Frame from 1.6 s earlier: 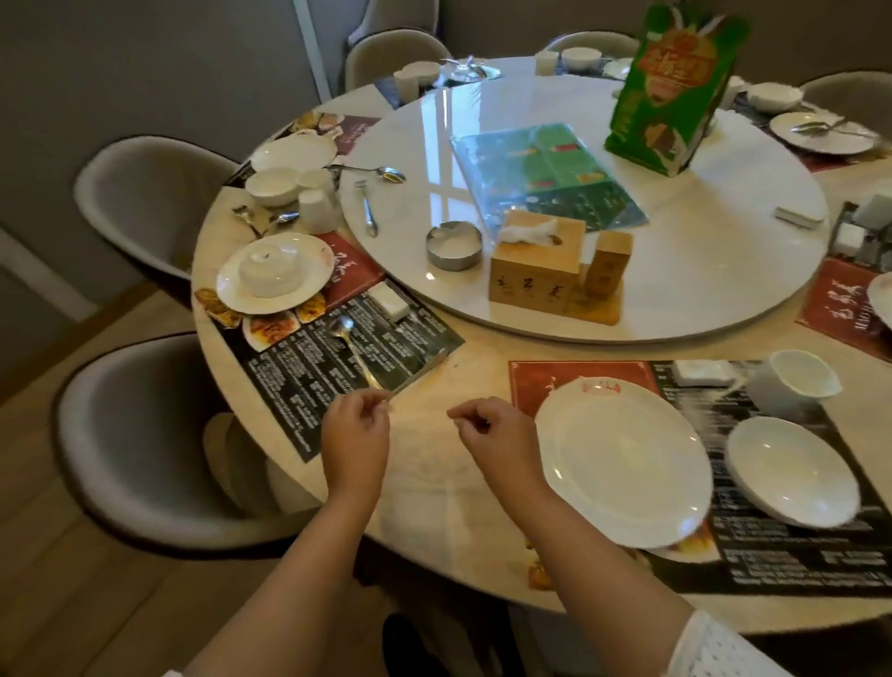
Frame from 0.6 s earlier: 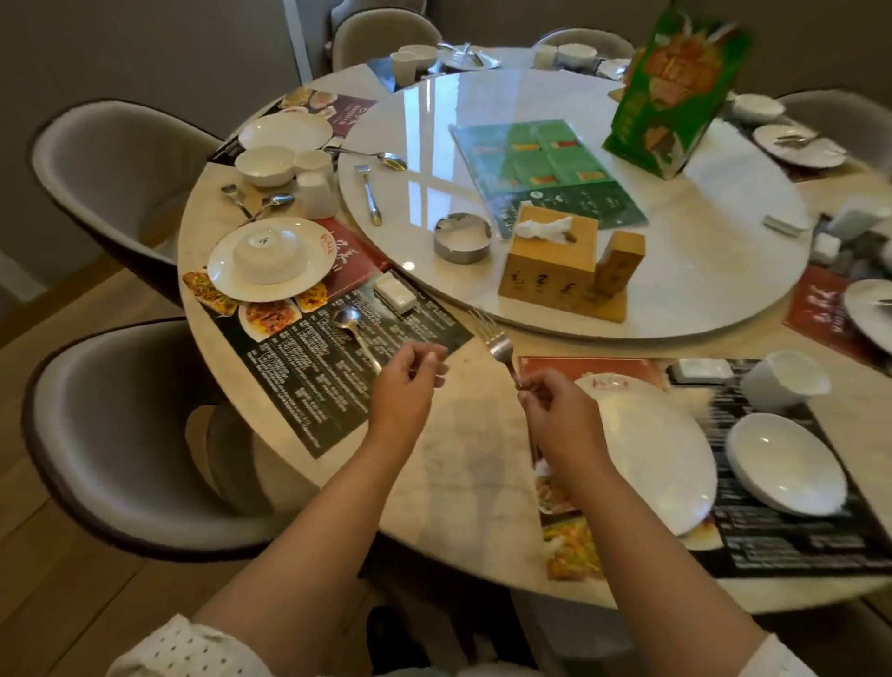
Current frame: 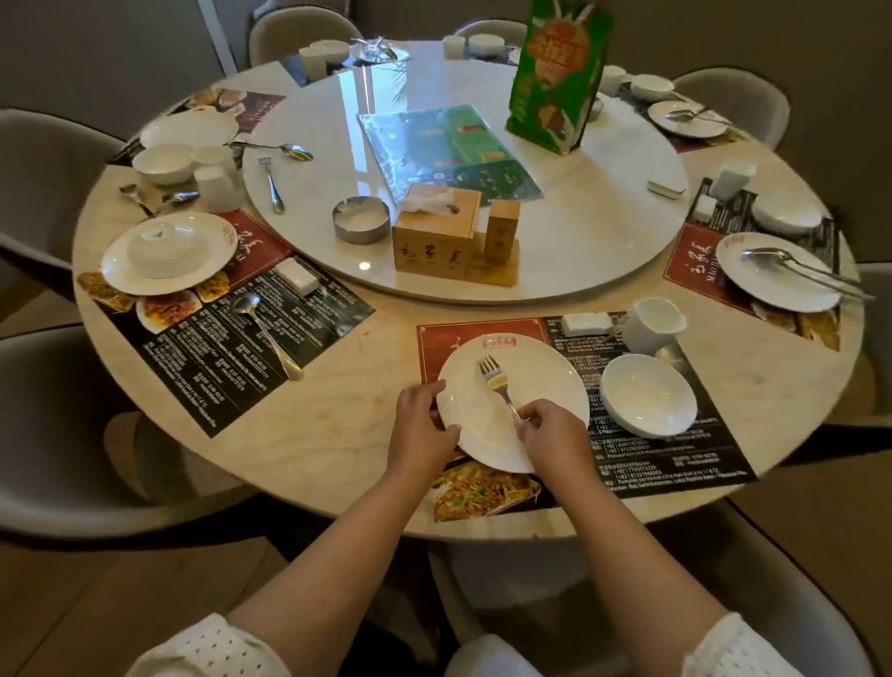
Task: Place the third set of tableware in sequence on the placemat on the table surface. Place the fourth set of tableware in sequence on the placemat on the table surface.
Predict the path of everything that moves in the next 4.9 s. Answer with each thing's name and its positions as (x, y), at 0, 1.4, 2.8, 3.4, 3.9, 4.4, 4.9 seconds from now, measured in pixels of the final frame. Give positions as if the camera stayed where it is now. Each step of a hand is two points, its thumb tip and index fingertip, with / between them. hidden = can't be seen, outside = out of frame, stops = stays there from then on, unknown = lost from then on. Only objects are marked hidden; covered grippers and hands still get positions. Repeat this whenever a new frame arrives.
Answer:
silver spoon: (269, 336) (265, 336) (485, 425) (497, 415) stops
left hand: (458, 426)/(443, 381) (272, 331)/(265, 344) (486, 420)/(480, 425) (350, 395)/(362, 395) (78, 353)/(90, 345) (33, 306)/(40, 297) (83, 243)/(90, 231)
right hand: (519, 417)/(519, 414) (315, 398)/(335, 352) (550, 450)/(546, 438) (400, 400)/(385, 393) (147, 359)/(120, 354) (115, 318)/(97, 309) (148, 265)/(168, 240)

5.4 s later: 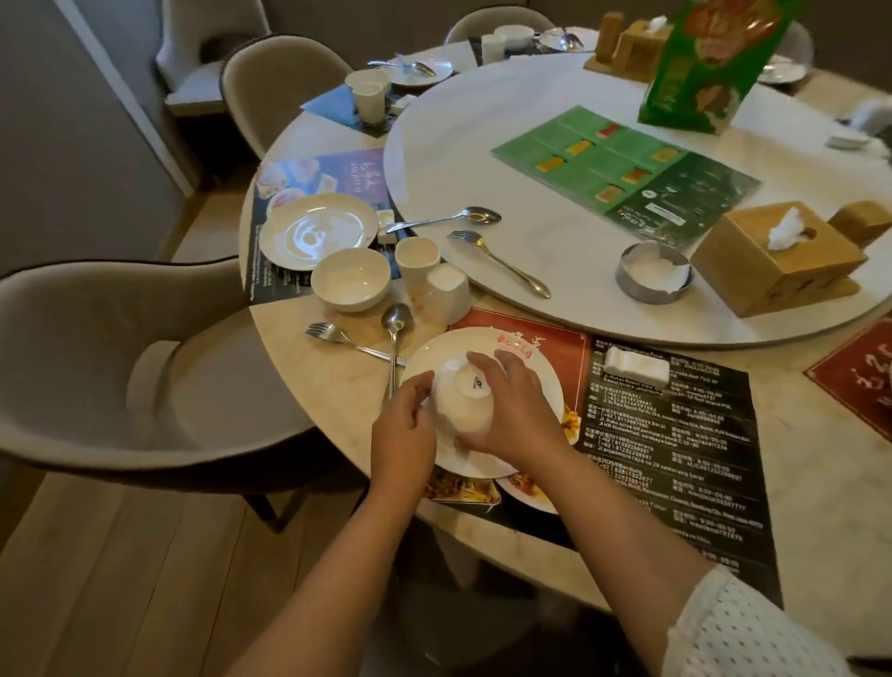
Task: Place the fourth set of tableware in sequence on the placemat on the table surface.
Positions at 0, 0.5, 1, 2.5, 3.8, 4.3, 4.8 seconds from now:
small white bowl: (468, 392) (558, 402) (650, 451) (663, 463) stops
white plate with red logo: (482, 401) (482, 401) (482, 401) (507, 405) (500, 402) stops
left hand: (422, 403)/(433, 371) (518, 371)/(529, 361) (615, 430)/(605, 414) (458, 422)/(444, 392) (401, 364)/(414, 350) (347, 356)/(360, 344) (348, 354)/(360, 341)
right hand: (454, 441)/(471, 351) (620, 372)/(577, 377) (704, 458)/(698, 435) (599, 387)/(583, 384) (463, 377)/(451, 373) (390, 353)/(393, 351) (392, 353)/(403, 345)

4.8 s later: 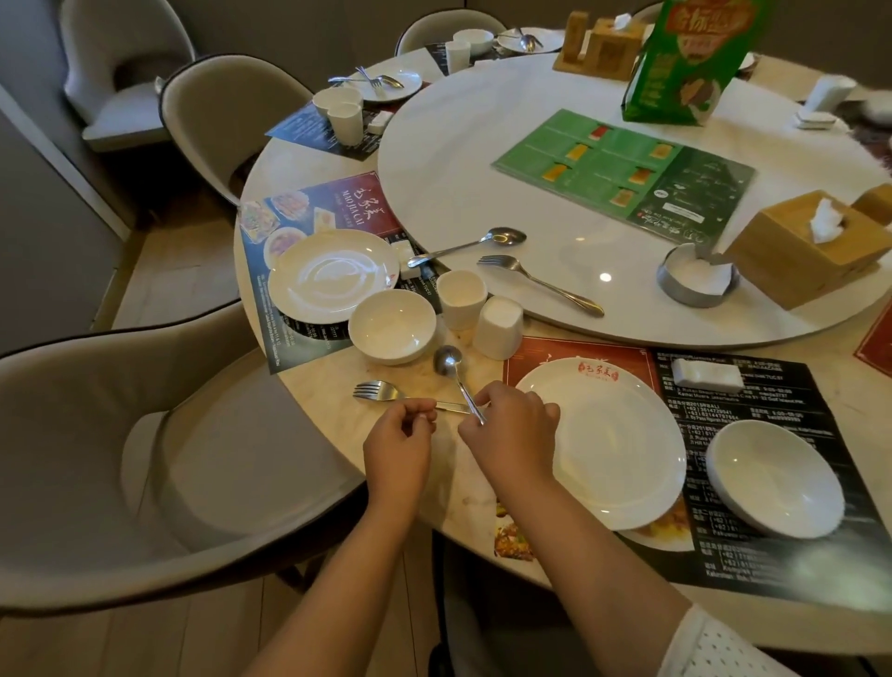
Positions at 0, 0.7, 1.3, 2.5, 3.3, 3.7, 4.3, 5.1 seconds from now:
silver spoon: (466, 394) (613, 457) stops
silver fork: (411, 399) (411, 399) (411, 399) (511, 451) (567, 462) (610, 481) stops
small white cup: (498, 327) (498, 327) (498, 327) (498, 327) (498, 327) (498, 327) (501, 328) (741, 374)
left hand: (421, 417)/(435, 402) (532, 463)/(509, 413) (436, 459)/(409, 420) (521, 430)/(518, 438) (598, 450)/(585, 445) (556, 406)/(553, 414) (465, 364)/(474, 356) (722, 332)/(722, 327)
right hand: (469, 407)/(476, 395) (624, 497)/(626, 482) (529, 454)/(521, 444) (555, 448)/(543, 443) (652, 453)/(633, 449) (600, 410)/(591, 405) (494, 337)/(516, 289) (722, 399)/(774, 353)

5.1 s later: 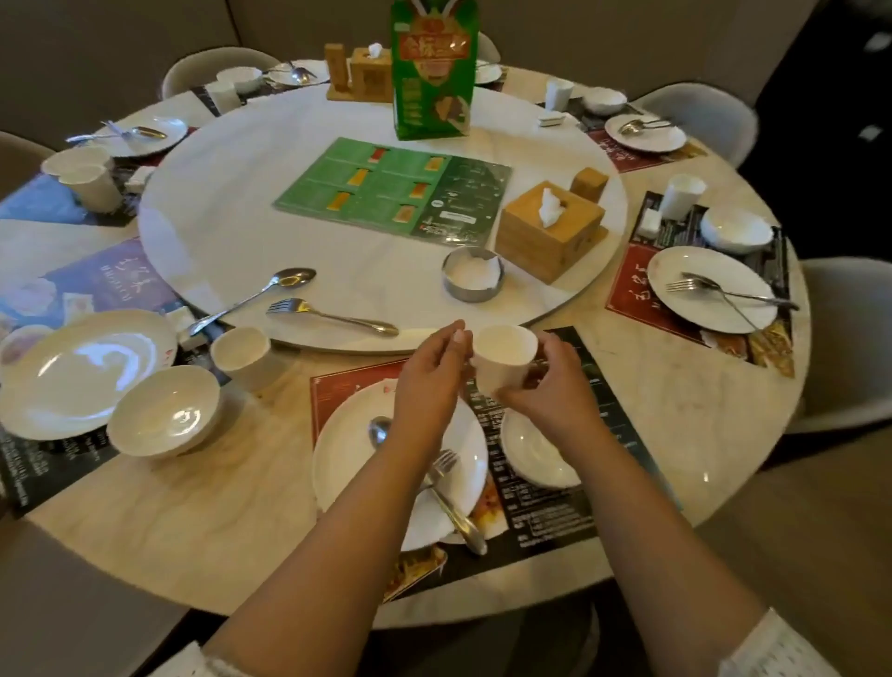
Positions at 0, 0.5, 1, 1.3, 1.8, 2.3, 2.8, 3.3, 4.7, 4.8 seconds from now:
small white cup: (502, 359) (562, 337) stops
left hand: (461, 333)/(468, 326) (534, 312)/(547, 323) (535, 328)/(540, 334) (470, 360)/(488, 355) (215, 412)/(237, 400) outside/(12, 432) outside outside outside outside
right hand: (488, 387)/(519, 334) (570, 364)/(568, 315) (571, 363)/(598, 308) (514, 380)/(515, 350) (299, 434)/(280, 425) (107, 478)/(78, 472) (13, 532)/outside (51, 445)/(90, 442) (39, 358)/(43, 356) (49, 371)/(43, 357)

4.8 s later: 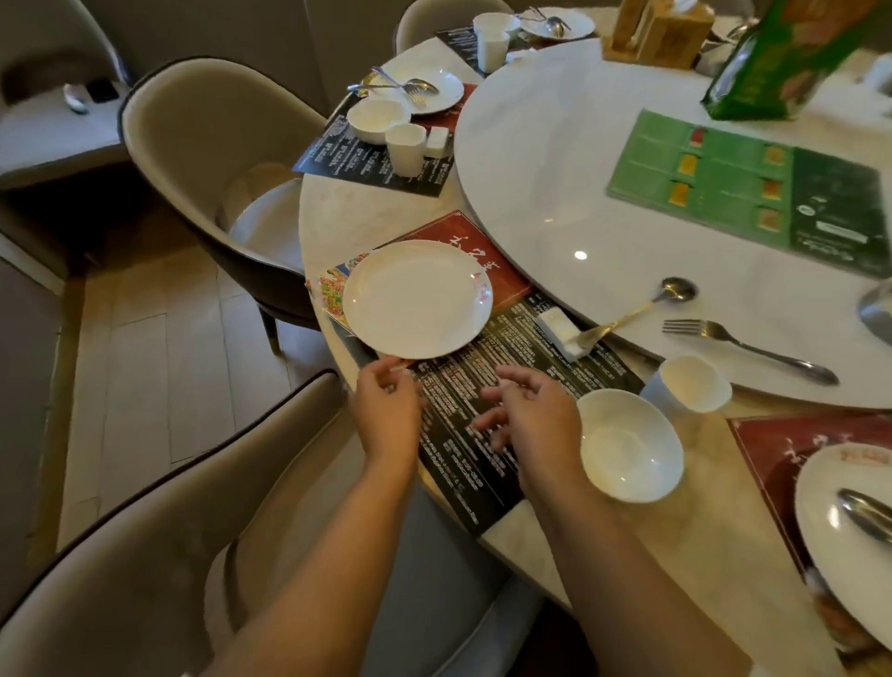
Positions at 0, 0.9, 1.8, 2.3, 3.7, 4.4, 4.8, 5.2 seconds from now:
small white bowl: (629, 445) (567, 410) (505, 391) stops
small white cup: (687, 388) (687, 388) (688, 393) (672, 379) (638, 374) stops
silver fork: (750, 349) (750, 349) (750, 349) (750, 349) (735, 285) (532, 288) (426, 315) (425, 323)
left hand: (401, 371)/(396, 359) (511, 397)/(519, 375) (580, 384)/(603, 353) (628, 352)/(652, 340) (678, 290)/(696, 281) (501, 320)/(499, 305) (406, 339)/(399, 325) (402, 348)/(391, 334)
right hand: (499, 382)/(495, 366) (612, 436)/(626, 403) (670, 414)/(700, 399) (667, 386)/(727, 363) (731, 303)/(733, 299) (558, 277)/(551, 278) (517, 356)/(510, 346) (520, 360)/(513, 347)

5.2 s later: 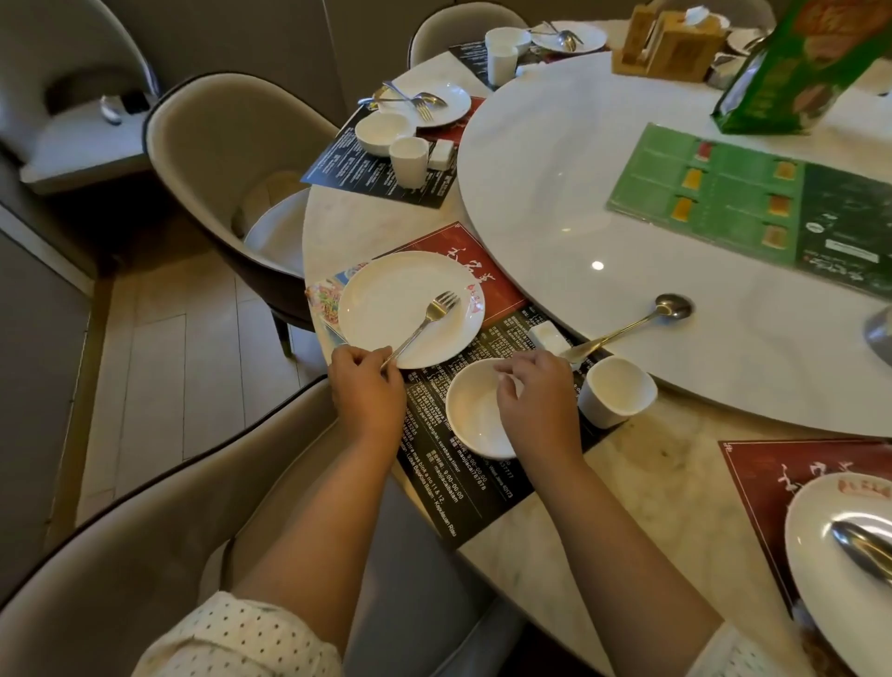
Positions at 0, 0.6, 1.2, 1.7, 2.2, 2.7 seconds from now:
silver spoon: (630, 328) (630, 328) (651, 309) (514, 280) (406, 314) (405, 316)
left hand: (390, 358)/(381, 343) (606, 318)/(610, 316) (640, 313)/(635, 313) (508, 288)/(511, 287) (396, 320)/(399, 319) (397, 319)/(398, 313)
right hand: (504, 374)/(498, 360) (672, 335)/(656, 323) (675, 355)/(669, 334) (552, 351)/(542, 327) (490, 380)/(481, 361) (494, 379)/(484, 361)

